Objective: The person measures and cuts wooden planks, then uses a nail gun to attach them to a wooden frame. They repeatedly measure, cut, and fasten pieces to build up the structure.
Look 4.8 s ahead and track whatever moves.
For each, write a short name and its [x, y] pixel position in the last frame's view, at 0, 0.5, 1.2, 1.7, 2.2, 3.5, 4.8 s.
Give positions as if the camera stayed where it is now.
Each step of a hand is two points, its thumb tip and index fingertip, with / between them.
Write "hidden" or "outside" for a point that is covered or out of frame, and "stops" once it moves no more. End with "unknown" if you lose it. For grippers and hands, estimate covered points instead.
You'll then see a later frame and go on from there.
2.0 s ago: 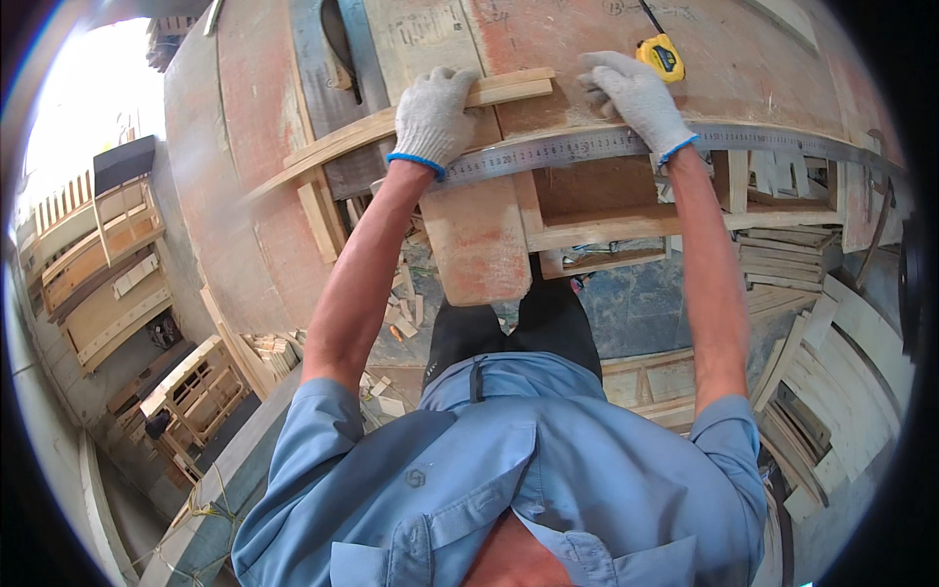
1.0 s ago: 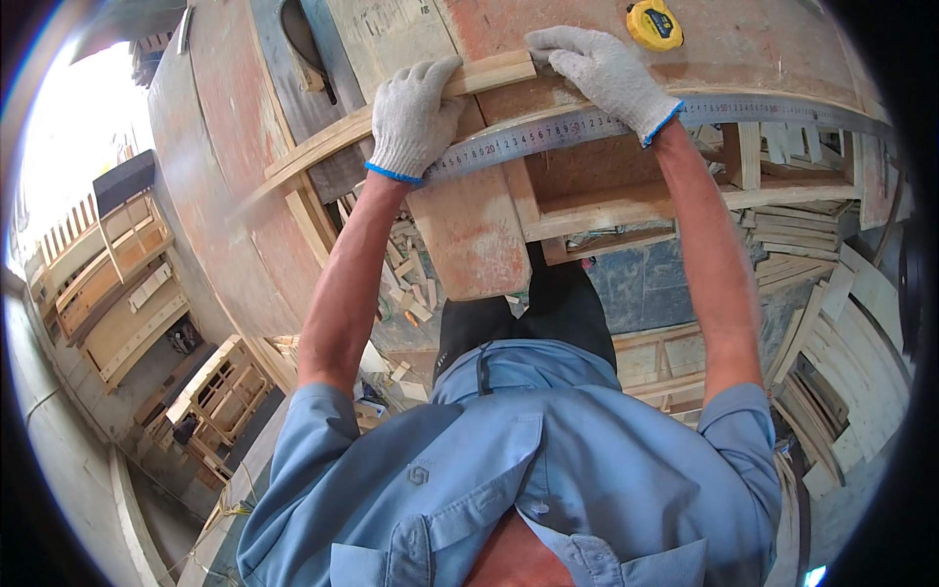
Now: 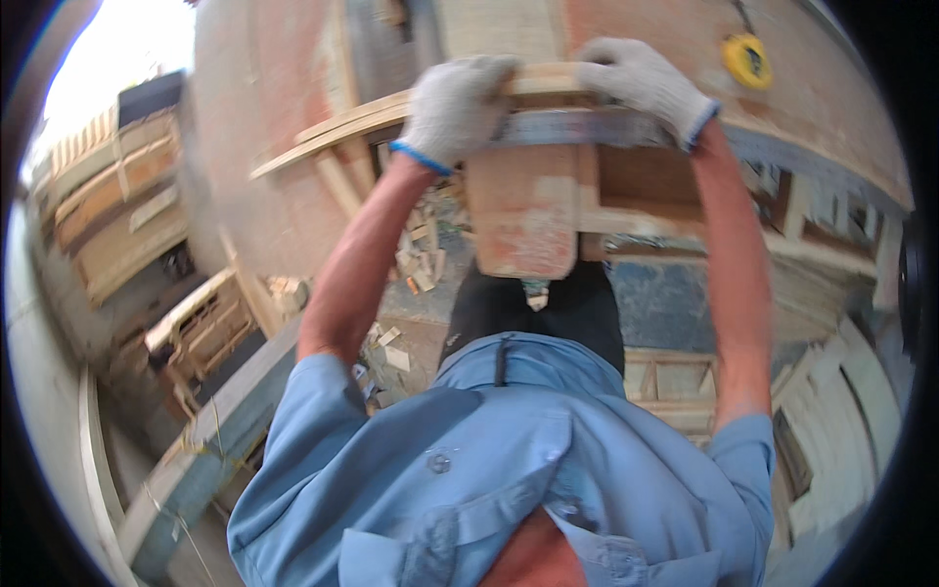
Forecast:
pair of wooden planks: [403, 107] [402, 107] [434, 101] [512, 83] [538, 83] stops
left hand: [506, 91]/[508, 63] [507, 87]/[507, 56] [383, 183]/[380, 156] [531, 96]/[527, 74] [527, 95]/[522, 76] stops
right hand: [580, 72]/[582, 71] [586, 73]/[586, 77] [581, 86]/[583, 79] [575, 87]/[575, 79] [586, 64]/[582, 79] [599, 78]/[597, 74] [599, 72]/[601, 69]

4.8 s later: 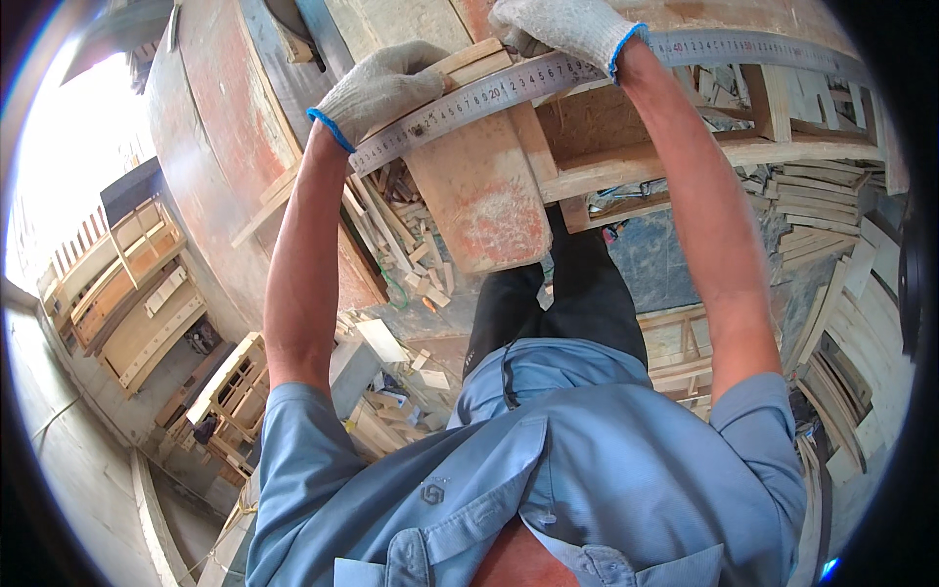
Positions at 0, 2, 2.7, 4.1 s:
pair of wooden planks: [461, 65] [349, 133] [346, 119] [462, 83]
sliding saw table with steel ruler: [560, 69] [582, 61] [582, 47] [568, 75]
left hand: [443, 77]/[446, 68] [471, 77]/[445, 62] [463, 53]/[443, 50] [454, 97]/[433, 64]
right hand: [515, 35]/[517, 32] [622, 9]/outside outside [585, 16]/[601, 7]

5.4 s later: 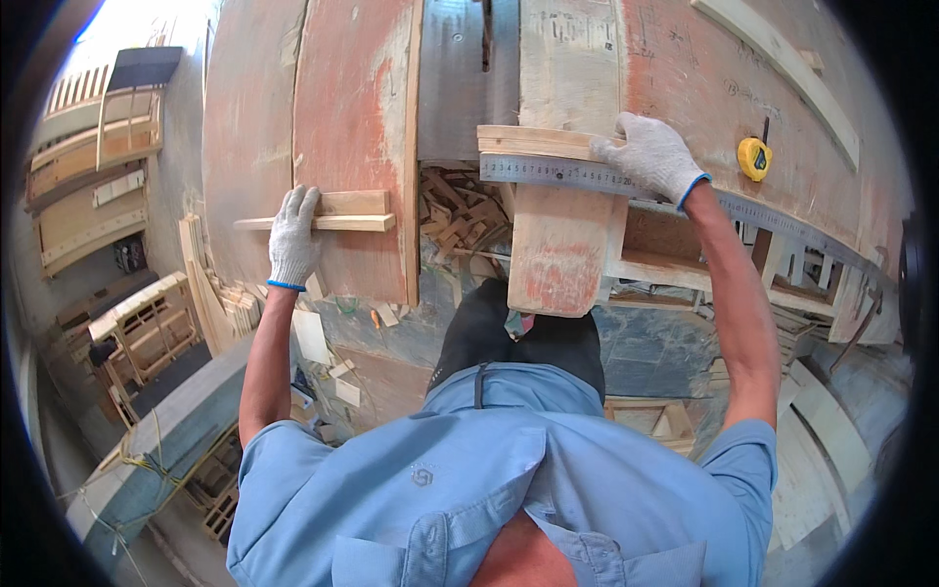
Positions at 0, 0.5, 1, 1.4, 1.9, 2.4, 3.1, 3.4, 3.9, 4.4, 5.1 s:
pair of wooden planks: [549, 142] [569, 210] [573, 231] [536, 251] [544, 255] stops
long wooden offcut: [326, 223] [300, 224] [296, 238] [283, 262] [391, 163] [444, 81] [447, 50] [445, 33] [405, 24] [272, 158] [280, 138]
medium wooden offcut: [346, 203] [313, 194] [323, 192] stops
short wooden block: hidden hidden hidden hidden hidden hidden hidden hidden [554, 0] [462, 170] [361, 257]
left hand: [313, 228]/[314, 190] [307, 227]/[291, 201] [297, 252]/[288, 233] [280, 262]/[272, 250] [361, 164]/[353, 141] [400, 95]/[395, 77] [404, 57]/[403, 40] [406, 43]/[407, 23] [399, 33]/[395, 21] [254, 148]/[243, 138] [305, 303]/[316, 269]
right hand: [598, 142]/[625, 144] [606, 258]/[619, 224] [599, 282]/[624, 243] [550, 263]/[564, 237] [545, 154]/[548, 142] [567, 76]/[577, 60] [568, 58]/[577, 48] [566, 35]/[576, 28] [568, 15]/[586, 18] [484, 173]/[491, 184] [379, 270]/[382, 266]

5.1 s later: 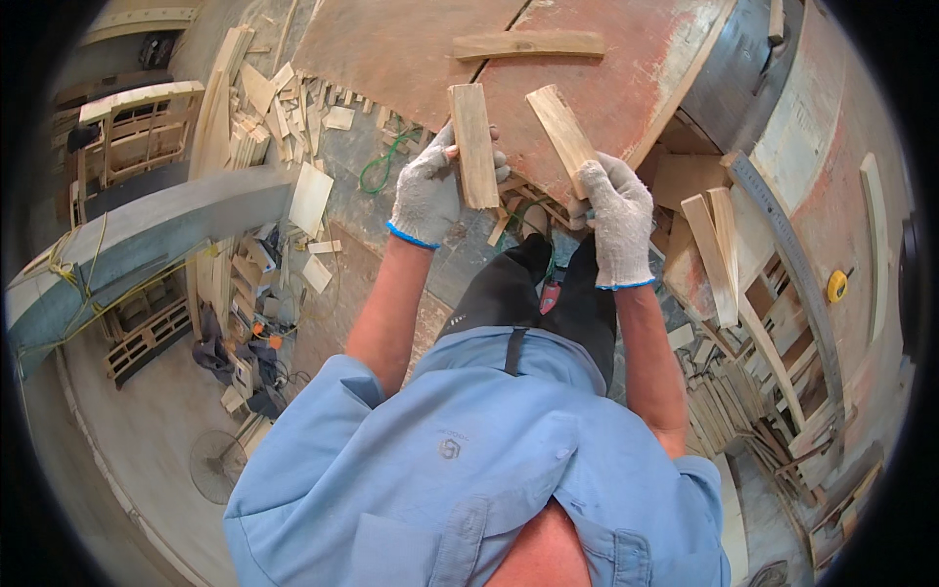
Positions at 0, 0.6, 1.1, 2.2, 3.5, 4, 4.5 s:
pair of wooden planks: [716, 255] [716, 255] [698, 252] [558, 357] [518, 342] [499, 362] [456, 413]
short wooden block: [474, 145] [587, 177] [629, 177] [639, 289] [599, 308] [582, 331] [509, 437]
short wooden block: [565, 138] [576, 164] [609, 171] [626, 270] [584, 282] [579, 310] [511, 418]
left hand: [446, 143]/[472, 116] [572, 154]/[591, 169] [610, 162]/[611, 156] [621, 278]/[627, 251] [586, 286]/[572, 279] [572, 312]/[569, 300] [509, 422]/[515, 413]
right hand: [587, 165]/[578, 162] [669, 237]/[700, 219] [683, 282]/[721, 270] [552, 349]/[548, 342] [517, 337]/[511, 327] [500, 356]/[494, 343] [461, 410]/[460, 402]

